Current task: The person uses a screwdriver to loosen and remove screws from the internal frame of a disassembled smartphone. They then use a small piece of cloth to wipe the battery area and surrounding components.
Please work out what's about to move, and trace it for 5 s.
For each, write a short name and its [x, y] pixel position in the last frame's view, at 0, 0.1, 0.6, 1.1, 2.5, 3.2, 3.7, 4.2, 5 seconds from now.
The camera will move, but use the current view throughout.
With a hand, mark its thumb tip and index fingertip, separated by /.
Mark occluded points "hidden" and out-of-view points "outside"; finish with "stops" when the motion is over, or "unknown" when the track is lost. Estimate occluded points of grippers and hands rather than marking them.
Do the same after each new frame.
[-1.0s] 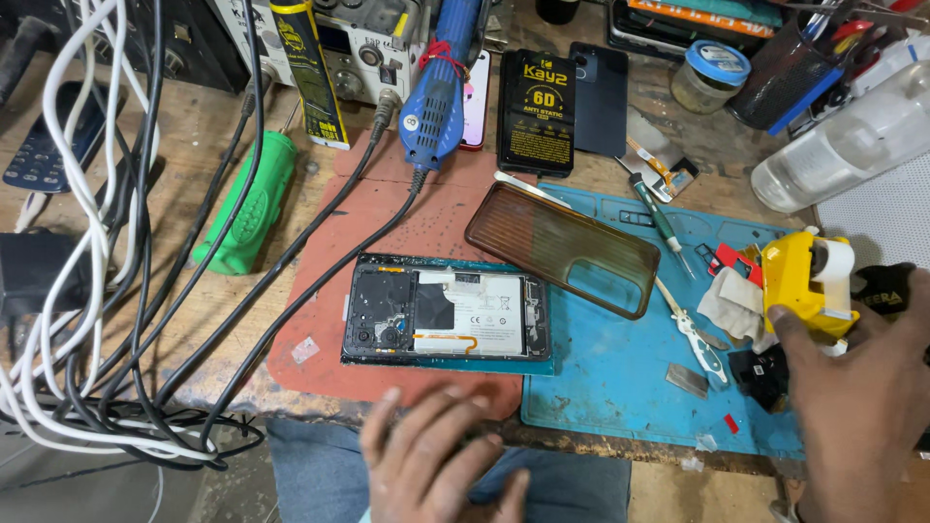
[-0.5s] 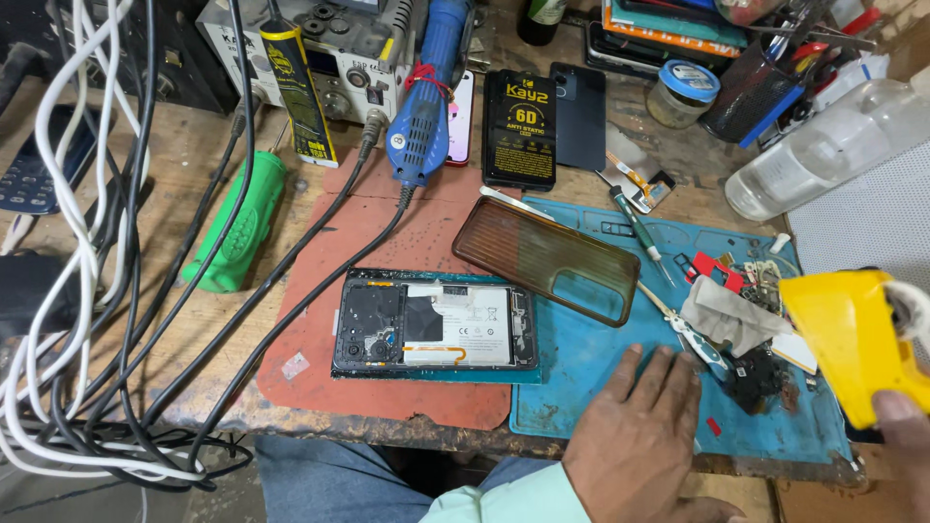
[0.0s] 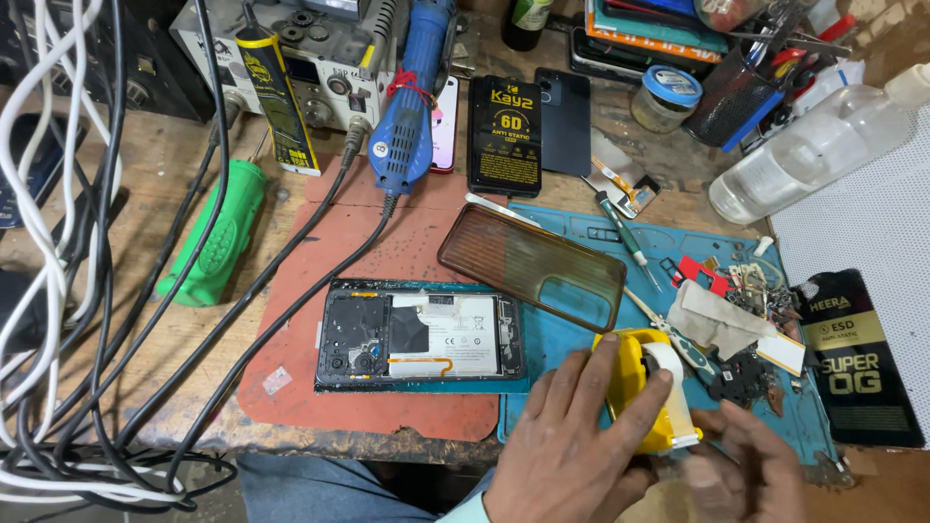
strip of translucent white tape: hidden hidden [686, 427] [692, 484] [602, 478] [547, 468] [530, 372] [517, 353] [514, 347]
left hand: [637, 479]/[662, 379] [653, 480]/[681, 379] [661, 476]/[686, 367] [661, 477]/[679, 369] [583, 515]/[572, 482] [542, 502]/[520, 501] [540, 491]/[533, 426] [526, 460]/[506, 397] [561, 463]/[505, 365]
right hand: [706, 457]/[735, 420] [770, 438]/[708, 417] [708, 432]/[696, 430] [713, 504]/[711, 504] [614, 490]/[576, 480] [606, 430]/[551, 452] [541, 358]/[543, 340] [522, 338]/[522, 321] [520, 334]/[531, 297]

